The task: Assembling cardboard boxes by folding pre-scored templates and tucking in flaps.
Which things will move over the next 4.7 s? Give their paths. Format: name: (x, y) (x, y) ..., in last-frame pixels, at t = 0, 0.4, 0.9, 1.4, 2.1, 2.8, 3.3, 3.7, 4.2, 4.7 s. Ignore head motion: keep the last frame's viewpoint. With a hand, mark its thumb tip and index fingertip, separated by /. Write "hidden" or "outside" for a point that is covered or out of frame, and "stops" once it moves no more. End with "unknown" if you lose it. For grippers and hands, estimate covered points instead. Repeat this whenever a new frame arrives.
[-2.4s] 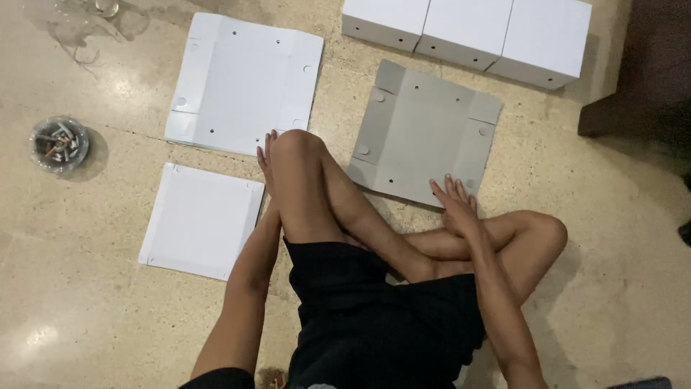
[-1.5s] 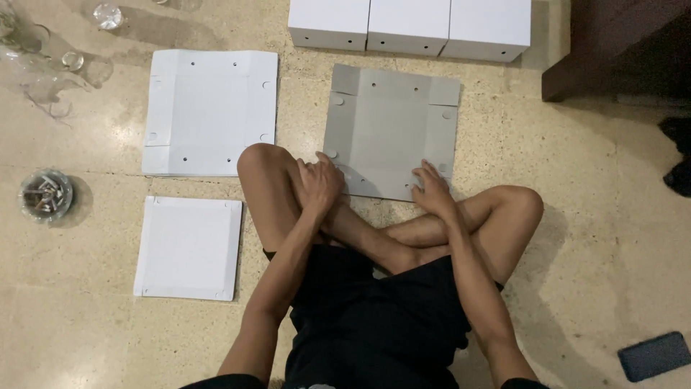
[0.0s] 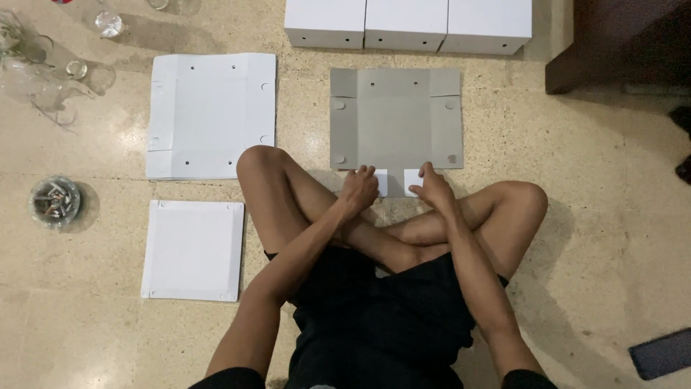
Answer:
grey and white cardboard box template: (395, 131) (396, 132) (396, 135) (397, 134) (389, 135) (392, 145) stops
left hand: (374, 190)/(370, 184) (380, 184)/(375, 183) (378, 184)/(373, 182) (376, 188)/(373, 183) (376, 194)/(375, 197) (354, 180)/(336, 158) (368, 185)/(367, 147) (370, 190)/(377, 162) (373, 187)/(377, 162) (381, 185)/(377, 159)
right hand: (412, 188)/(422, 177) (411, 186)/(433, 164) (410, 191)/(426, 182) (415, 195)/(421, 197) (409, 185)/(420, 185) (420, 187)/(427, 184) (416, 188)/(454, 153) (424, 188)/(456, 153) (395, 187)/(410, 163) (402, 179)/(407, 166)

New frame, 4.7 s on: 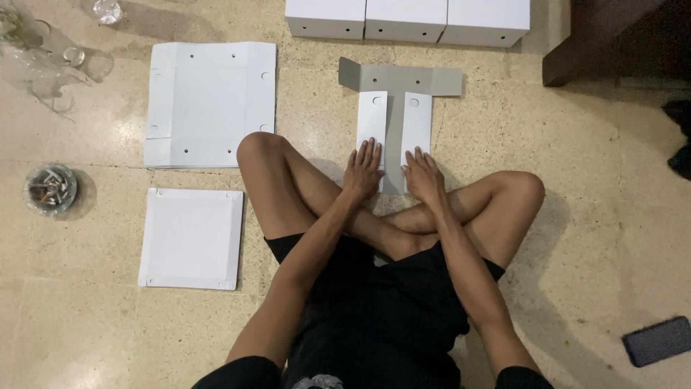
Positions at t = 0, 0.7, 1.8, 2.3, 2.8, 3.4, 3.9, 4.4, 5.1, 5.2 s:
grey and white cardboard box template: (395, 129) (397, 132) (394, 133) (388, 139) (386, 146) stops
left hand: (382, 171)/(379, 145) (383, 146)/(383, 134) (394, 130)/(384, 103) (389, 136)/(377, 110) (374, 124)/(372, 122) (371, 125)/(373, 116) (383, 128)/(383, 95) (389, 115)/(380, 89) (399, 119)/(371, 91) (404, 120)/(369, 92)
right hand: (403, 165)/(408, 153) (404, 144)/(406, 146) (399, 128)/(405, 107) (393, 133)/(398, 111) (395, 128)/(397, 120) (409, 123)/(430, 108) (395, 121)/(406, 99) (395, 112)/(407, 90) (399, 125)/(418, 105) (398, 136)/(412, 112)

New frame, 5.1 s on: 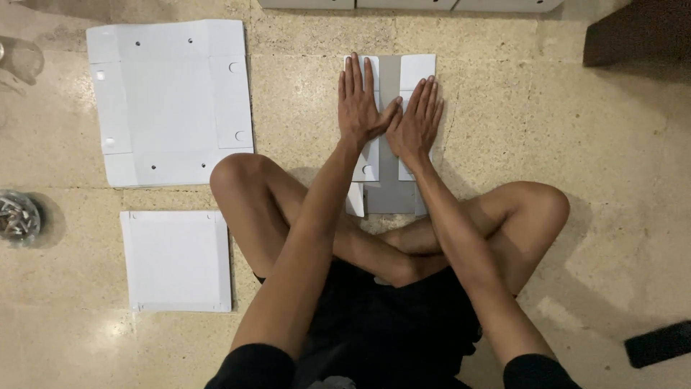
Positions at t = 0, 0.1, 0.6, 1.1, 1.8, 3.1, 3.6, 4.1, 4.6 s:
grey and white cardboard box template: (390, 134) (386, 135) (388, 137) (387, 137) (388, 132) (387, 144) stops
left hand: (398, 97)/(363, 59) (405, 99)/(359, 60) (399, 97)/(359, 61) (396, 96)/(362, 61) (372, 100)/(359, 60) (349, 87)/(344, 68) (344, 106)/(342, 72) (342, 109)/(344, 81) (335, 102)/(325, 78)
right hand: (398, 107)/(424, 81) (396, 122)/(416, 90) (412, 130)/(416, 123) (397, 107)/(411, 85) (401, 110)/(427, 76) (432, 79)/(435, 73) (426, 104)/(428, 70) (428, 102)/(420, 73) (422, 109)/(428, 72)

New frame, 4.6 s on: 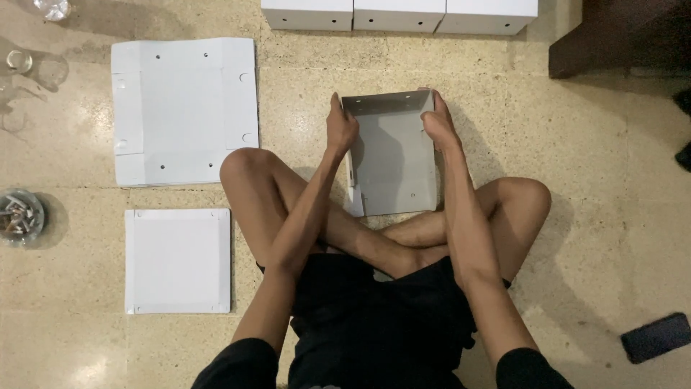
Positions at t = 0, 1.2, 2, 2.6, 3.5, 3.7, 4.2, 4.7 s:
left hand: (345, 114)/(336, 95) (361, 122)/(357, 86) (425, 109)/(417, 106) (424, 113)/(417, 107) (420, 110)/(420, 101) (417, 110)/(420, 101) (412, 107)/(415, 104) (414, 112)/(416, 106)
right hand: (423, 117)/(426, 86) (428, 131)/(428, 104) (415, 137)/(420, 103) (428, 112)/(421, 109) (424, 104)/(418, 104) (427, 106)/(422, 110) (430, 105)/(427, 115) (428, 106)/(429, 118)

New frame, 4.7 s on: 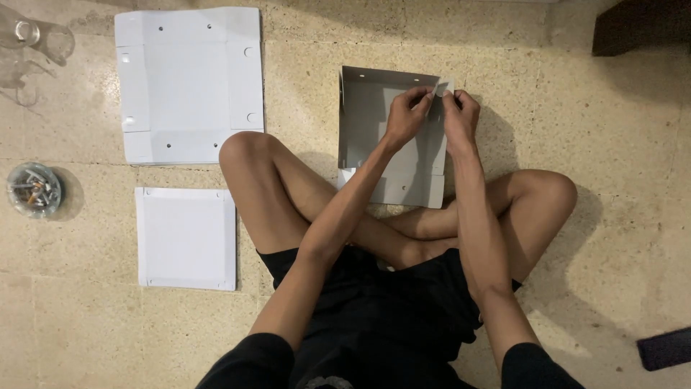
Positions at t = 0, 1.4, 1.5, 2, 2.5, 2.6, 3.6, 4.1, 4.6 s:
grey and white cardboard box template: (392, 138) (388, 127) (387, 124) (379, 121) (401, 117) (399, 115) (396, 125) stops
left hand: (431, 96)/(434, 89) (446, 97)/(446, 95) (445, 94)/(445, 94) (444, 113)/(442, 114) (424, 168)/(431, 170) (410, 175)/(418, 175) (343, 159)/(342, 166) (343, 154)/(341, 163) (342, 151)/(340, 160)
right hand: (447, 90)/(446, 105) (467, 78)/(442, 86) (462, 79)/(442, 87) (472, 92)/(461, 95) (479, 100)/(501, 79) (475, 109)/(491, 87) (439, 172)/(440, 184) (437, 165)/(440, 186) (437, 157)/(438, 173)

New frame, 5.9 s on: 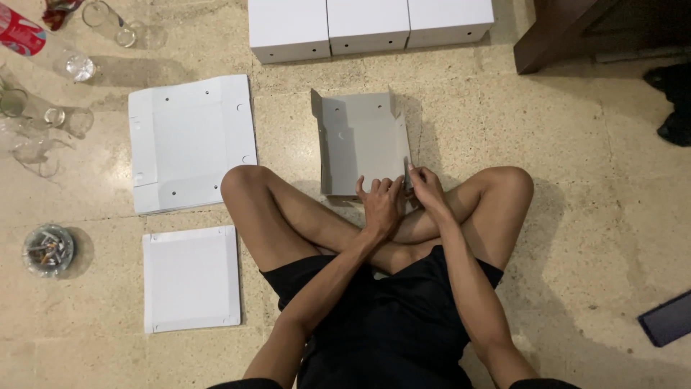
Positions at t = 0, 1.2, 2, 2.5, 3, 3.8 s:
grey and white cardboard box template: (364, 147) (357, 145) (356, 144) (368, 158) stops
left hand: (398, 187)/(402, 178) (394, 182)/(398, 173) (390, 191)/(389, 167) (337, 201)/(329, 204) (330, 193)/(329, 200) (334, 198)/(329, 201)
right hand: (410, 166)/(407, 177) (406, 174)/(403, 182) (399, 172)/(404, 180) (410, 190)/(417, 196) (414, 189)/(424, 195) (414, 194)/(425, 200)

